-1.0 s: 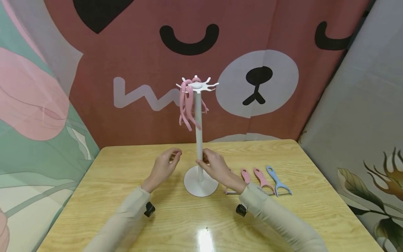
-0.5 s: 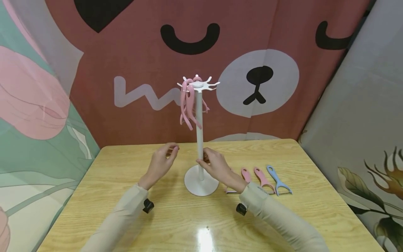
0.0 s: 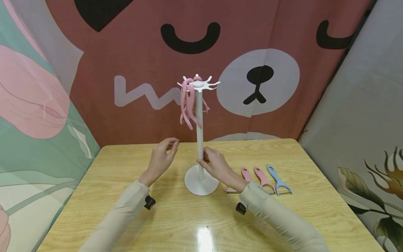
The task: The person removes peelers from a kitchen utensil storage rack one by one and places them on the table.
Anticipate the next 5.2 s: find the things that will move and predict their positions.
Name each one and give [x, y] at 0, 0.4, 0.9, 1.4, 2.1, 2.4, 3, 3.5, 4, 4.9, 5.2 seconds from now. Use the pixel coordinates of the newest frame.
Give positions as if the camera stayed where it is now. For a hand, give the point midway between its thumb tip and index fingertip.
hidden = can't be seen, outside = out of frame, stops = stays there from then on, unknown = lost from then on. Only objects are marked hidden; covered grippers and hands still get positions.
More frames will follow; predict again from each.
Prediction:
left hand: [179, 142] [180, 138] [174, 129] [173, 122] [176, 113] [178, 110] [183, 110] [184, 108] [183, 106] [178, 105] [176, 107]

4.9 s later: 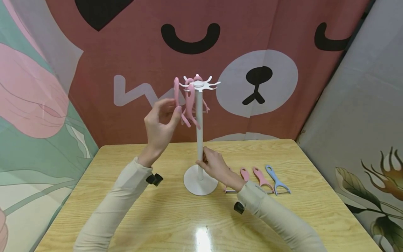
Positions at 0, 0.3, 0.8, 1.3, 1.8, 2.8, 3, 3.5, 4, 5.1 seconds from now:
pink peeler: [178, 104] [175, 105] [174, 107] [174, 109] [172, 111] [167, 117] [167, 118] [169, 122] [169, 125] [166, 132]
left hand: [179, 105] [177, 106] [175, 108] [175, 109] [173, 111] [168, 117] [168, 118] [171, 121] [171, 123] [168, 130]

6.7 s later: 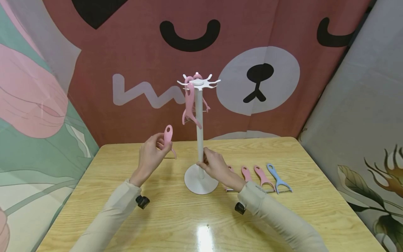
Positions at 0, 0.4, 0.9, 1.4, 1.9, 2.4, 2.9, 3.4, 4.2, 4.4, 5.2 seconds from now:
pink peeler: [167, 142] [168, 144] [169, 146] [169, 148] [170, 154] [171, 160] [172, 165] [173, 169] [174, 176] [175, 178] [175, 180]
left hand: [170, 139] [171, 142] [171, 144] [171, 146] [172, 151] [173, 158] [174, 163] [175, 166] [177, 173] [178, 176] [178, 179]

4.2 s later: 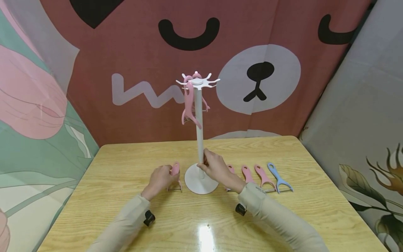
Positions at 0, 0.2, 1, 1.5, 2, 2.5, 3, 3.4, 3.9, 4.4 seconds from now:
left hand: [177, 173] [178, 176] [178, 179] [177, 178] [175, 175] [176, 171] [176, 169] [177, 168] [177, 166] [177, 163]

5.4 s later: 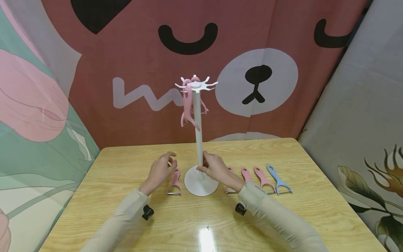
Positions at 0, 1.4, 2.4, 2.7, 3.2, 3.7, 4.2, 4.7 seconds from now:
left hand: [177, 159] [175, 152] [176, 146] [177, 144] [177, 139] [174, 131] [175, 126] [175, 120]

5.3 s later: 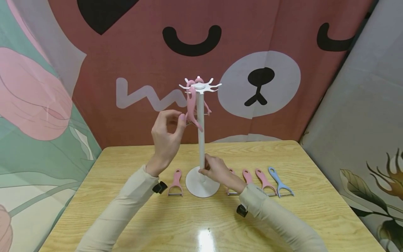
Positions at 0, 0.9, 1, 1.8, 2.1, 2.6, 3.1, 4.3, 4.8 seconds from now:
pink peeler: [191, 111] [192, 110] [192, 110] [191, 109] [191, 108] [189, 107] [188, 109] [183, 113] [181, 115]
left hand: [183, 115] [195, 115] [195, 114] [193, 113] [193, 111] [191, 110] [190, 112] [185, 115] [183, 116]

